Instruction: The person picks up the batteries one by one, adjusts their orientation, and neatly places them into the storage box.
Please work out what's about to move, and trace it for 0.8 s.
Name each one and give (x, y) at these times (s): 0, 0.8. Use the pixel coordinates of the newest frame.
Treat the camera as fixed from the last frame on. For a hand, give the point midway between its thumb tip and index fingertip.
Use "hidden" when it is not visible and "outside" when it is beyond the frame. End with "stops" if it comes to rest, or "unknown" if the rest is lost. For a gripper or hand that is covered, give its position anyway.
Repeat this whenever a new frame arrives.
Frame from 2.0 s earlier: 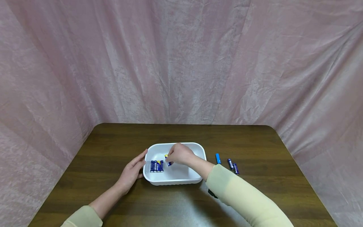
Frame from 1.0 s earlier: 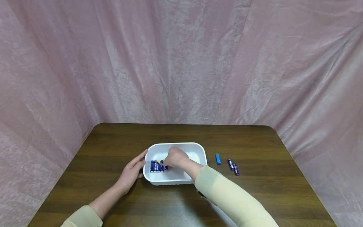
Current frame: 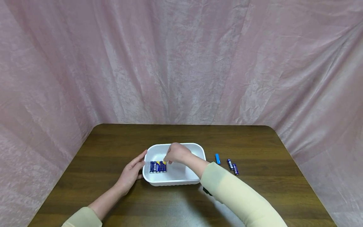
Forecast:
right hand: (165, 161) (170, 153)

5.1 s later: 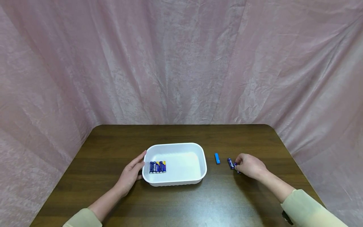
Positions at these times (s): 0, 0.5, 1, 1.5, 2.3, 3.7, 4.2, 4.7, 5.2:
dark blue battery: (237, 168) (239, 166) (241, 161) (238, 153) (221, 143) (188, 142) (179, 146) (172, 153) (170, 157)
right hand: (234, 165) (238, 167) (239, 161) (234, 154) (217, 142) (184, 141) (176, 145) (170, 152) (168, 157)

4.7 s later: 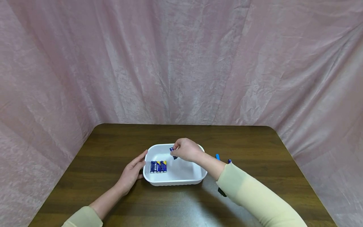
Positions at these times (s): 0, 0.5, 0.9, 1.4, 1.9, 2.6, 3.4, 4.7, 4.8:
dark blue battery: (174, 153) (171, 157) (171, 160) (171, 163) (170, 165) stops
right hand: (171, 152) (169, 157) (169, 160) (169, 164) (169, 165) (168, 165) (169, 163) (203, 141) (207, 141)

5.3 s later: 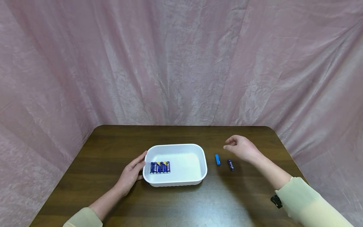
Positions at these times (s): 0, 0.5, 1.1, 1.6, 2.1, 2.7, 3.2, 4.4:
dark blue battery: (230, 165) (230, 165) (230, 165) (231, 165) (231, 165) (231, 165) (231, 163) (222, 149)
right hand: (222, 144) (230, 150) (232, 157) (230, 162) (230, 163) (229, 164) (229, 163) (219, 147)

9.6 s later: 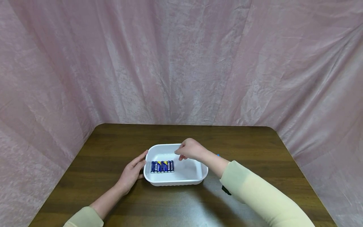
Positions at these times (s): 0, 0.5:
right hand: (175, 154) (188, 146)

